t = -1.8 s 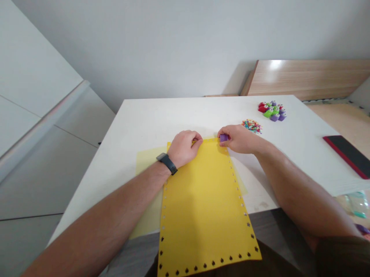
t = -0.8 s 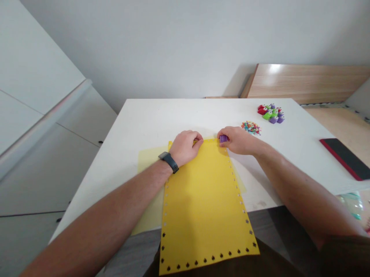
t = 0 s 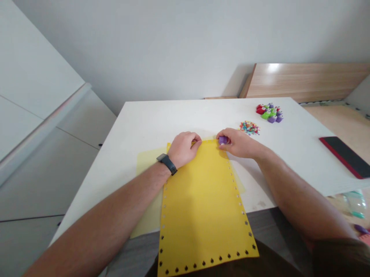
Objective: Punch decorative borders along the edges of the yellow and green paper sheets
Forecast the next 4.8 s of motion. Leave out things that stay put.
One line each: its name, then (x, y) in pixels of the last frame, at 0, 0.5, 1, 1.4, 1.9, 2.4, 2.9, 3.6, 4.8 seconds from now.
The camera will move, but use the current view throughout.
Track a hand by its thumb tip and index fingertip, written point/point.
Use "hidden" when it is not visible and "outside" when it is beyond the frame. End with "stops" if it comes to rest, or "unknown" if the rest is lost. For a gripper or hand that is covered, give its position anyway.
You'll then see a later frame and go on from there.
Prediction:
small purple craft punch: (223, 141) (225, 138) (226, 133) (226, 130) (230, 127) (231, 126) (231, 126) (228, 132) (229, 131)
right hand: (221, 147)/(218, 141) (224, 144)/(219, 139) (223, 138)/(221, 133) (226, 125)/(224, 130) (230, 120)/(228, 130) (233, 117)/(227, 129) (235, 116)/(227, 131) (228, 124)/(229, 135) (229, 120)/(227, 134)

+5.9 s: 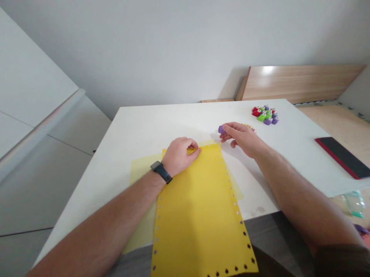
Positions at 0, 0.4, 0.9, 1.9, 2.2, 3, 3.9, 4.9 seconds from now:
small purple craft punch: (222, 130) (216, 132) (224, 126) (224, 130) (234, 124) (233, 124) (238, 122) (238, 123)
right hand: (223, 126)/(222, 130) (218, 130)/(217, 133) (223, 123)/(224, 128) (224, 126)/(226, 131) (231, 121)/(234, 126) (231, 122)/(234, 126) (235, 120)/(239, 124) (233, 122)/(236, 125)

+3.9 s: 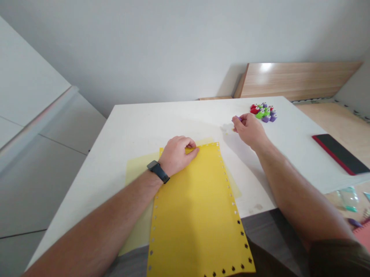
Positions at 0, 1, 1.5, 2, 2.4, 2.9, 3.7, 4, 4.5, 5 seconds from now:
small purple craft punch: (236, 119) (236, 121) (225, 130) (222, 133) (222, 133) (221, 135) (221, 130) (222, 130) (222, 132) (223, 129)
right hand: (233, 118)/(237, 121) (230, 120)/(234, 123) (225, 132)/(223, 126) (226, 136)/(220, 129) (225, 136)/(220, 130) (221, 134)/(220, 132) (221, 125)/(222, 132) (222, 123)/(223, 133) (221, 132)/(223, 132) (222, 125)/(223, 130)

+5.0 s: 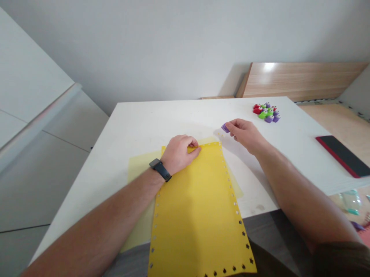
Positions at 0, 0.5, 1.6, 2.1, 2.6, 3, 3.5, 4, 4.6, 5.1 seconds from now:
small purple craft punch: (225, 129) (224, 129) (227, 128) (225, 130) (228, 128) (228, 131) (223, 131) (226, 132) (231, 128) (233, 125)
right hand: (225, 124)/(225, 130) (226, 122)/(225, 130) (228, 126)/(229, 129) (225, 124)/(226, 132) (227, 121)/(227, 125) (226, 124)/(225, 126) (224, 127)/(223, 129) (224, 125)/(224, 131) (231, 123)/(229, 127) (235, 116)/(229, 126)

